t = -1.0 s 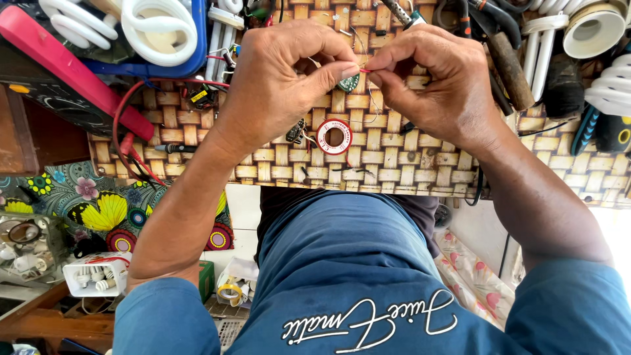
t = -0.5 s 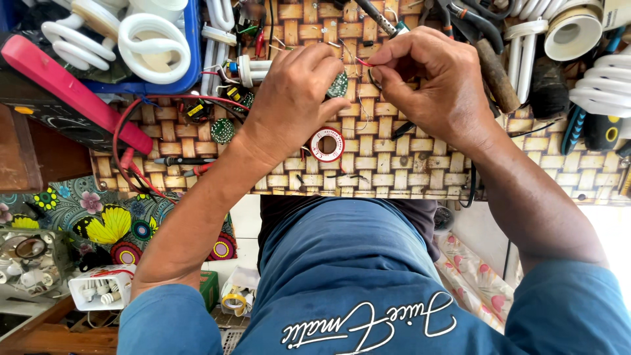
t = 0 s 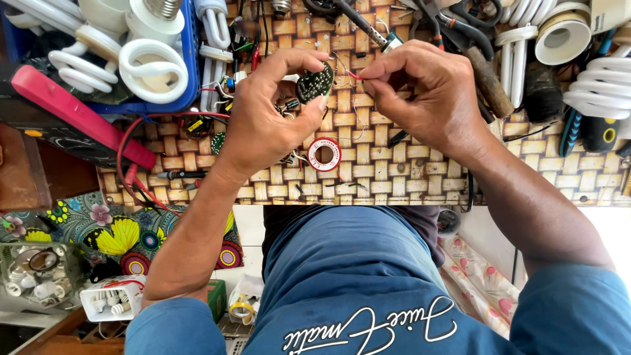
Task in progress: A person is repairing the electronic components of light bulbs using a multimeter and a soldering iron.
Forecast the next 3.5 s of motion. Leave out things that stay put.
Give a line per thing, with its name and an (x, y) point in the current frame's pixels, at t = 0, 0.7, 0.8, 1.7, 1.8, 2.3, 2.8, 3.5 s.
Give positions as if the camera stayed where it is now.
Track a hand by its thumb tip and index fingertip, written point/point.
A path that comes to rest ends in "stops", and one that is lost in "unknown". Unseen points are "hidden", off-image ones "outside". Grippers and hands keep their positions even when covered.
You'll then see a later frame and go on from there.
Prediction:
round circuit board with green capacitor: (314, 84) (341, 95) (340, 94) (340, 86) (334, 81) (330, 70) (334, 72) (338, 73)
left hand: (321, 100)/(318, 66) (319, 95)/(331, 78) (320, 95)/(331, 78) (323, 82)/(346, 52) (318, 78)/(348, 52) (313, 62)/(327, 43) (318, 66)/(320, 53) (323, 71)/(324, 57)
right hand: (368, 77)/(367, 74) (377, 80)/(370, 80) (376, 80)/(371, 80) (378, 72)/(376, 74) (386, 73)/(376, 72) (379, 70)/(374, 71) stops

